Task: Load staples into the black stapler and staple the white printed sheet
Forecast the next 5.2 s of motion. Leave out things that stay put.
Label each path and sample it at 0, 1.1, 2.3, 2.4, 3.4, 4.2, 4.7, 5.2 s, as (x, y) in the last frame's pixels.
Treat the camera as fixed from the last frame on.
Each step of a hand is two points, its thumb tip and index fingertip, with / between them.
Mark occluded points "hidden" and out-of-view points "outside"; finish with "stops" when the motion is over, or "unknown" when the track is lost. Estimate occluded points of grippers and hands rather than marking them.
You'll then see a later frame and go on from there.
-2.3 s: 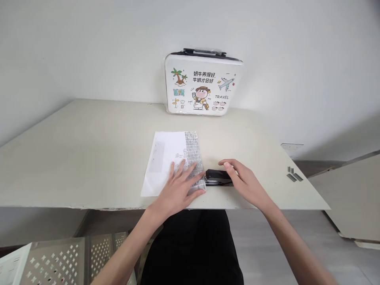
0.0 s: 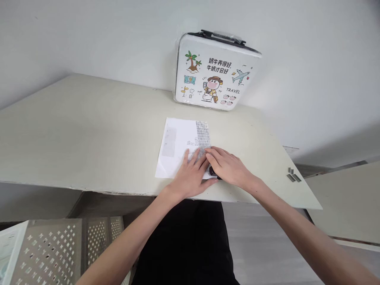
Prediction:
black stapler with orange button: (215, 172) (237, 178) (274, 161) (277, 161) (196, 150) (195, 150) (212, 164) (230, 157)
white printed sheet: (185, 149) (182, 149) (250, 146) (252, 146) (251, 150) stops
left hand: (219, 180)/(217, 156) (213, 184)/(206, 153) (241, 160)/(239, 144) (239, 151)/(239, 140) (167, 150)/(166, 144) (153, 144)/(156, 141) (177, 146)/(189, 145) (180, 147)/(184, 142)
right hand: (209, 154)/(204, 151) (232, 184)/(234, 178) (266, 165)/(262, 165) (267, 164)/(262, 165) (205, 145)/(197, 147) (195, 156)/(194, 151) (214, 175)/(201, 171) (234, 170)/(228, 159)

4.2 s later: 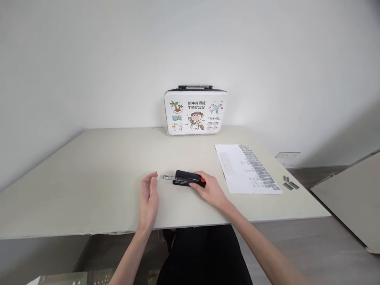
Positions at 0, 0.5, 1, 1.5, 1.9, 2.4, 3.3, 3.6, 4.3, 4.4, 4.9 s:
black stapler with orange button: (189, 179) (199, 191) (209, 184) (208, 182) (184, 164) (166, 155) (168, 151) (167, 149) (156, 148) stops
grey staple strip: hidden hidden (175, 188) (172, 190) (170, 192) (167, 195) (242, 179) (283, 177) hidden hidden hidden
left hand: (154, 180)/(157, 176) (174, 178)/(185, 175) (177, 179)/(179, 173) (193, 187)/(193, 176) (166, 183)/(165, 180) (161, 183)/(167, 178) (181, 162)/(178, 151) (178, 154)/(176, 145) (181, 156)/(181, 147) (194, 162)/(195, 154) (228, 193)/(230, 180)
right hand: (191, 184)/(191, 178) (208, 199)/(194, 198) (225, 192)/(213, 184) (216, 189)/(209, 179) (185, 167)/(184, 160) (169, 155)/(171, 148) (245, 182)/(244, 181) (284, 180)/(284, 180) (282, 180)/(287, 170) (281, 179)/(284, 170) (278, 177)/(279, 171)

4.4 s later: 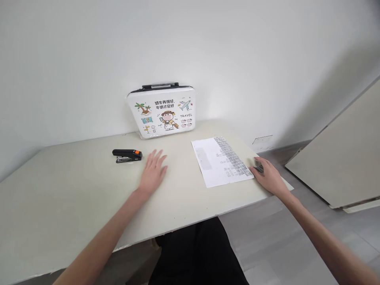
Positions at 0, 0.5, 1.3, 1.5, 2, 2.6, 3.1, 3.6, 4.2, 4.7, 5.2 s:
white printed sheet: (220, 161) (215, 167) (138, 214) (138, 215) (139, 211) (134, 207) (126, 205) stops
bunch of staple strips: (259, 166) (256, 168) (203, 163) (182, 157) (147, 157) (142, 158) stops
left hand: (167, 167)/(168, 158) (202, 193)/(204, 179) (135, 221)/(138, 200) (134, 221)/(138, 202) (136, 215)/(139, 198) (134, 210)/(137, 195) (119, 205)/(117, 188) (108, 202)/(109, 194) (110, 191)/(111, 188) (109, 179)/(109, 175) (122, 160)/(124, 157)
right hand: (251, 167)/(253, 158) (248, 167)/(250, 160) (201, 162)/(199, 159) (181, 156)/(180, 155) (148, 149)/(147, 154) (156, 147)/(155, 152) (197, 178)/(192, 179) (204, 191)/(200, 191) (204, 189)/(201, 190) stops

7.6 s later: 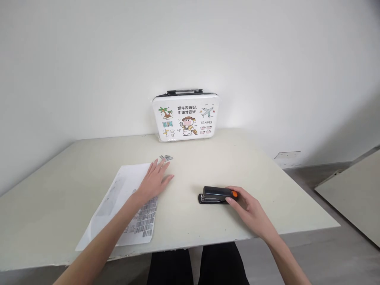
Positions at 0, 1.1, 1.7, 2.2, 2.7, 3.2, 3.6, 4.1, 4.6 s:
grey staple strip: hidden hidden hidden hidden (158, 154) (164, 151) (188, 183) (191, 195) (193, 196)
left hand: (172, 176)/(170, 164) (197, 192)/(200, 186) (199, 199)/(198, 197) (156, 160)/(155, 157) (159, 155)/(155, 156) (165, 152)/(160, 154) (189, 187)/(182, 191) (188, 197)/(190, 197) (188, 196)/(191, 197)
right hand: (229, 197)/(225, 191) (237, 189)/(228, 188) (225, 197)/(223, 190) stops

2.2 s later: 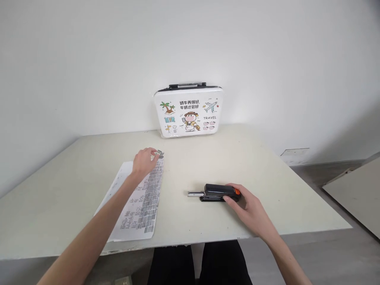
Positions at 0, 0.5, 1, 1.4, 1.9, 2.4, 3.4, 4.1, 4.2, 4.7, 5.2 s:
black stapler with orange button: (220, 193) (220, 191) (220, 193) (221, 192) (221, 192) (221, 192) (222, 192) (222, 191) (222, 191) (220, 200) (219, 202)
grey staple strip: hidden (160, 150) (166, 147) (190, 180) (193, 192) (195, 193) (193, 192) (196, 191) (196, 191) hidden hidden
left hand: (158, 156)/(157, 153) (161, 151)/(158, 151) (167, 148)/(162, 150) (191, 184)/(184, 187) (190, 193)/(192, 194) (191, 192)/(194, 194) (197, 194)/(194, 194) (200, 193)/(197, 193) (199, 193)/(196, 191) (204, 207)/(202, 205) (190, 202)/(191, 194)
right hand: (227, 196)/(226, 189) (228, 195)/(226, 188) (227, 195)/(226, 189) (227, 195)/(226, 188) (227, 195)/(227, 188) (227, 194)/(227, 188) (228, 195)/(227, 188) (229, 195)/(228, 188) (229, 195)/(228, 188) (227, 200)/(224, 195) (225, 203)/(224, 198)

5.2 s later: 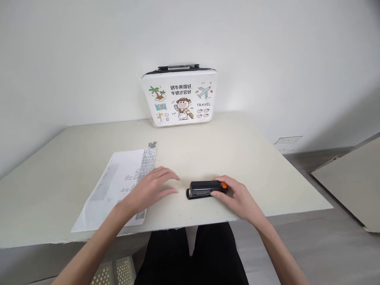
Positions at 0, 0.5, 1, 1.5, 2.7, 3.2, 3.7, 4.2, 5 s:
black stapler with orange button: (207, 189) (206, 190) (206, 192) (208, 195) (203, 197) (197, 198) stops
white printed sheet: (119, 188) (131, 193) (153, 188) (160, 187) (167, 183) (168, 180) stops
left hand: (178, 190)/(179, 182) (145, 235)/(148, 199) (169, 223)/(172, 194) (180, 226)/(185, 197) (197, 213)/(197, 188) (200, 210)/(199, 180) stops
right hand: (212, 190)/(212, 185) (213, 192)/(212, 187) (213, 193)/(212, 188) (213, 197)/(212, 191) (196, 179)/(194, 175) (186, 179)/(185, 176) (187, 180)/(184, 180) stops

